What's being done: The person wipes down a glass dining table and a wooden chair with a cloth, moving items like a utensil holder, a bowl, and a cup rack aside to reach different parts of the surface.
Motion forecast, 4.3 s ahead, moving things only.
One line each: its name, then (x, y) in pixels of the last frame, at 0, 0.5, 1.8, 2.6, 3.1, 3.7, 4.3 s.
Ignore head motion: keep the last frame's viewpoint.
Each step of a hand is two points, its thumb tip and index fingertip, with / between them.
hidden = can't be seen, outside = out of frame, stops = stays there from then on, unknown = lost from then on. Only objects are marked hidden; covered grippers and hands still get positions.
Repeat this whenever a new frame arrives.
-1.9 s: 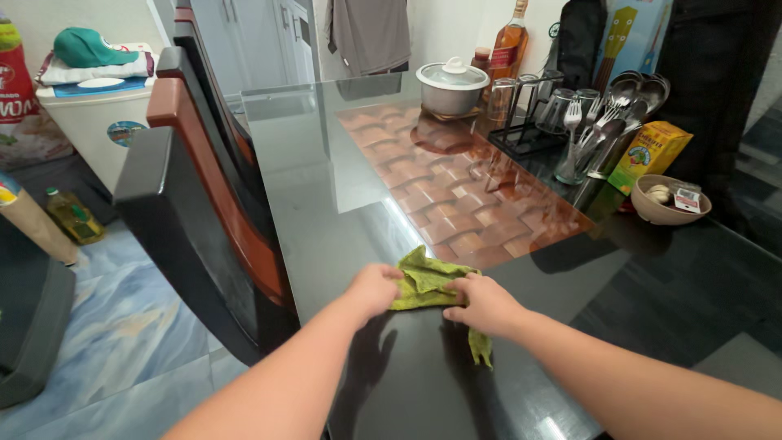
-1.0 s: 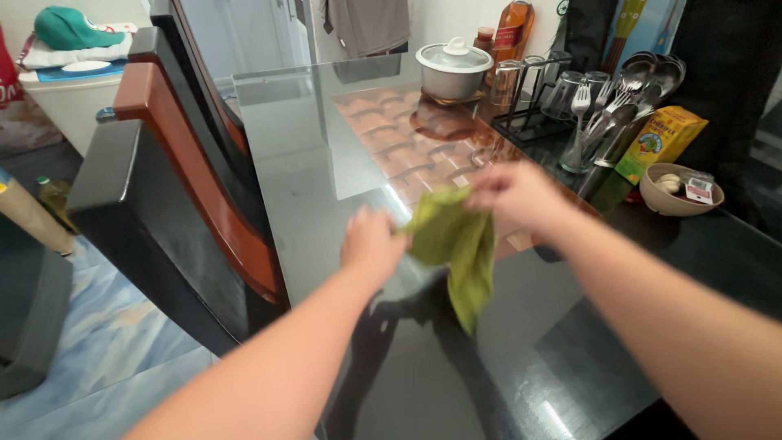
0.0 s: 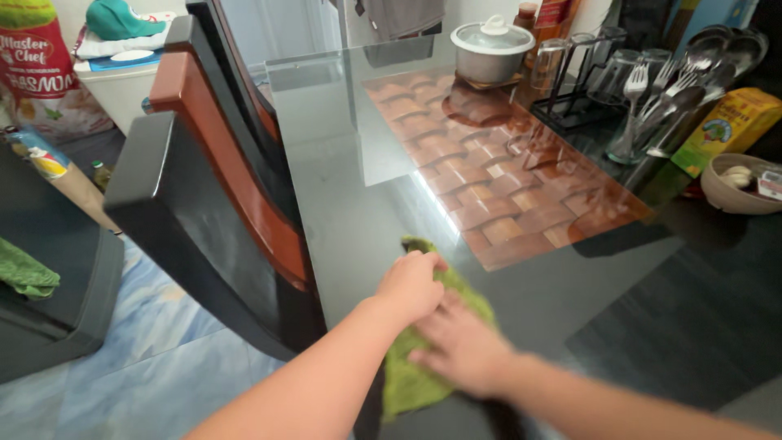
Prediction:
yellow-green cleaning cloth: (434, 336) (447, 319) (406, 403) (416, 324) (559, 266) (443, 241) (556, 206)
left hand: (435, 283)/(441, 266) (434, 282)/(441, 266) (434, 271)/(433, 267) (418, 312)/(416, 302) (435, 314)/(424, 291) (451, 315)/(411, 267) (454, 315)/(414, 261)
right hand: (412, 357)/(408, 309) (425, 336)/(417, 323) (400, 404)/(391, 342) (400, 367)/(397, 327) (551, 280)/(561, 248) (445, 280)/(440, 241) (531, 215)/(546, 196)

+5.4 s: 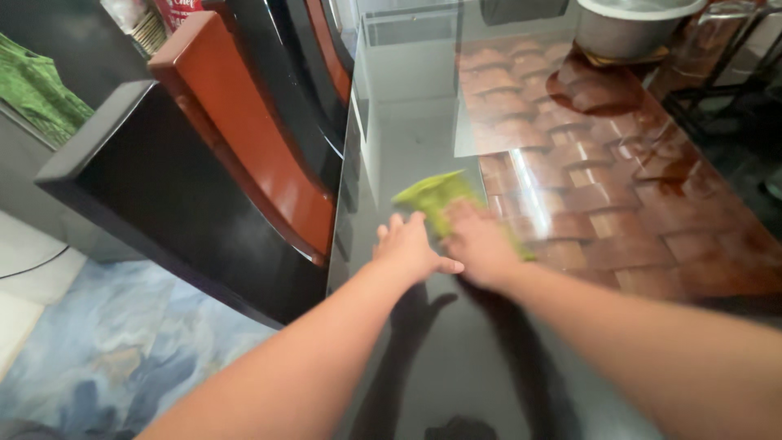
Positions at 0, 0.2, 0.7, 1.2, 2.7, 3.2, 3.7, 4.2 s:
yellow-green cleaning cloth: (445, 205) (447, 214) (670, 169) (446, 177) (351, 205) (353, 323) (409, 290) (379, 266)
left hand: (458, 272)/(419, 219) (464, 277)/(430, 212) (463, 281)/(433, 211) (458, 281)/(430, 213) (388, 242)/(378, 221) (372, 245)/(356, 228) (382, 230)/(364, 215) (209, 154)/(196, 122)
right hand: (452, 245)/(451, 218) (466, 247)/(454, 224) (636, 176)/(664, 158) (453, 207)/(449, 180) (375, 249)/(356, 227) (352, 356)/(338, 338) (405, 318)/(374, 285) (397, 286)/(388, 270)

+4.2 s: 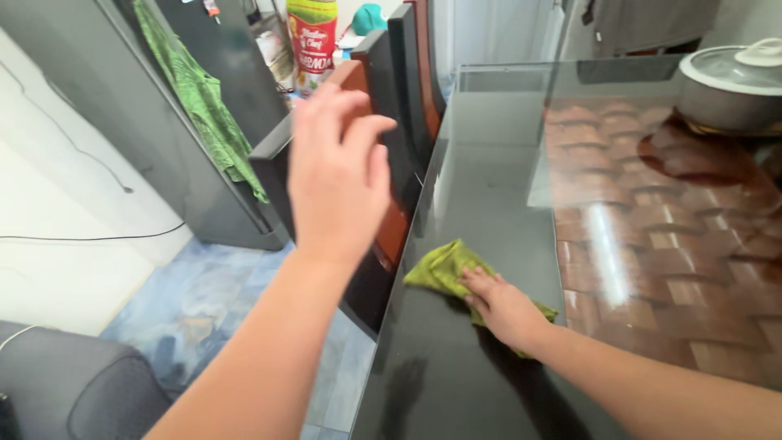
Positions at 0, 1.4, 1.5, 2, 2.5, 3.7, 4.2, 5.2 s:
yellow-green cleaning cloth: (455, 275) (415, 254) (401, 259) (365, 269) (348, 297) (325, 270) (286, 256) (286, 258)
black and red-brown wooden chair: (385, 220) (323, 212) (325, 208) (329, 211) (312, 207) (314, 201) (319, 207) (309, 199)
left hand: (380, 152)/(384, 129) (256, 166)/(223, 129) (253, 168)/(230, 138) (266, 170)/(249, 140) (261, 155)/(251, 135) (272, 167)/(263, 134) (268, 168)/(249, 130) (247, 144)/(258, 129)
right hand: (468, 296)/(462, 281) (421, 206)/(413, 217) (403, 214)/(397, 218) (352, 246)/(350, 231) (342, 261)/(341, 263) (322, 250)/(319, 247) (289, 247)/(300, 231) (283, 230)/(285, 208)

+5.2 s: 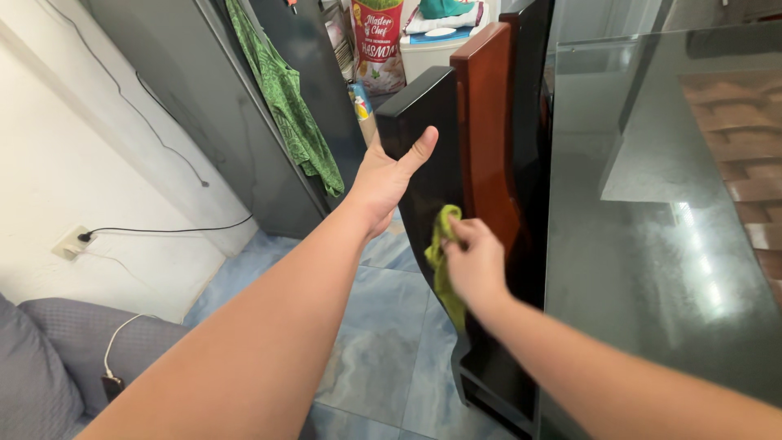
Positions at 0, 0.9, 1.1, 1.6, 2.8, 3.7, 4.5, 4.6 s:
yellow-green cleaning cloth: (444, 259) (475, 274) (500, 264) (502, 202) (450, 174) (432, 177) (475, 112) (459, 87)
black and red-brown wooden chair: (486, 196) (480, 197) (477, 194) (473, 215) (465, 241) (457, 239) (460, 210) (458, 209)
left hand: (433, 135)/(422, 119) (423, 170)/(397, 163) (427, 166)/(401, 153) (426, 169)/(408, 156) (406, 171)/(404, 143) (376, 131)/(367, 115) (432, 90)/(400, 75) (430, 92)/(401, 76)
right hand: (442, 229)/(442, 205) (476, 252)/(475, 229) (502, 238)/(502, 216) (505, 171)/(510, 150) (448, 143)/(443, 126) (430, 145)/(428, 130) (474, 83)/(464, 65) (462, 68)/(457, 45)

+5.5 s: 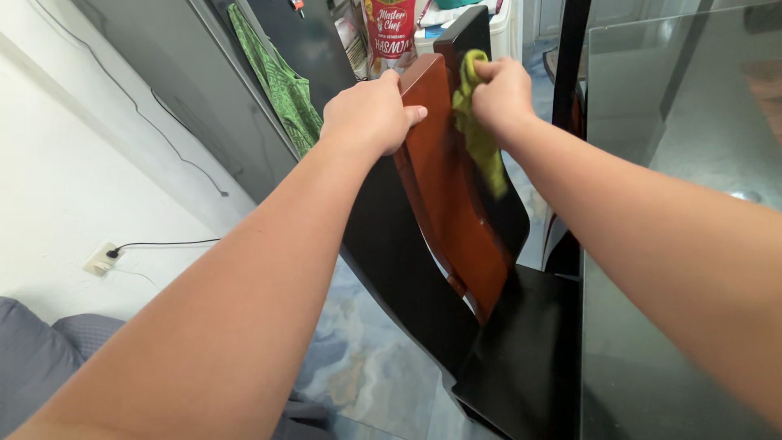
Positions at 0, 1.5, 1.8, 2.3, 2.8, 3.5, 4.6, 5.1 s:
yellow-green cleaning cloth: (478, 122) (467, 116) (490, 174) (501, 148) (484, 141) (483, 83) (506, 170) (494, 124)
black and red-brown wooden chair: (452, 226) (460, 231) (464, 236) (467, 238) (463, 243) stops
left hand: (422, 111)/(392, 94) (425, 180)/(424, 162) (429, 180)/(426, 166) (439, 176)/(439, 163) (431, 180)/(438, 165) (436, 173)/(438, 165) (439, 169)/(444, 161) (439, 172)/(447, 159)
right hand: (479, 82)/(469, 64) (476, 98)/(469, 56) (489, 134)/(482, 129) (500, 108)/(488, 105) (493, 114)/(486, 95) (493, 81)/(487, 59) (507, 128)/(497, 121) (501, 86)/(490, 91)

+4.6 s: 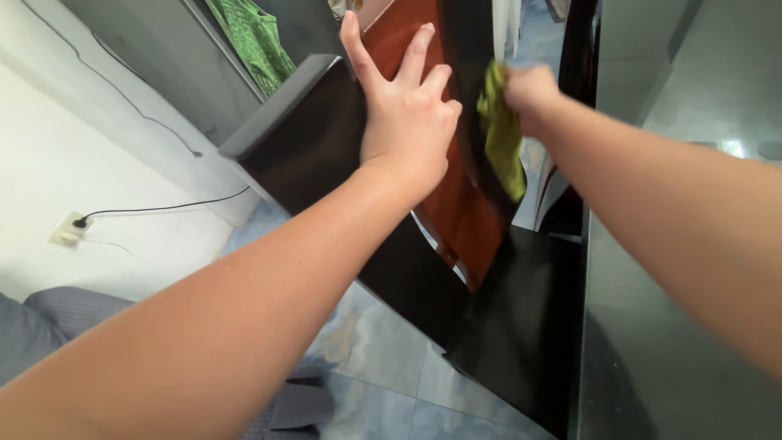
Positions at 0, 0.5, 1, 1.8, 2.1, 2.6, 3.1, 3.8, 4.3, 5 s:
yellow-green cleaning cloth: (500, 128) (488, 75) (486, 149) (482, 154) (503, 184) (475, 251) (615, 224) (766, 265) (676, 347) outside
black and red-brown wooden chair: (457, 214) (454, 213) (453, 222) (457, 224) (458, 225) (450, 214) (438, 186) stops
left hand: (425, 131)/(431, 121) (425, 134)/(434, 119) (427, 135)/(436, 123) (434, 134)/(446, 113) (436, 134)/(446, 116) (440, 129)/(446, 116) (555, 177)/(552, 192) (749, 155)/(703, 175) (633, 433)/(645, 383) outside/(628, 417)
right hand: (503, 80)/(492, 71) (498, 27)/(485, 34) (490, 128)/(481, 124) (486, 131)/(472, 129) (506, 159)/(500, 147) (477, 231)/(472, 209) (671, 172)/(607, 179) outside (683, 352)/(693, 293) outside/(642, 423)

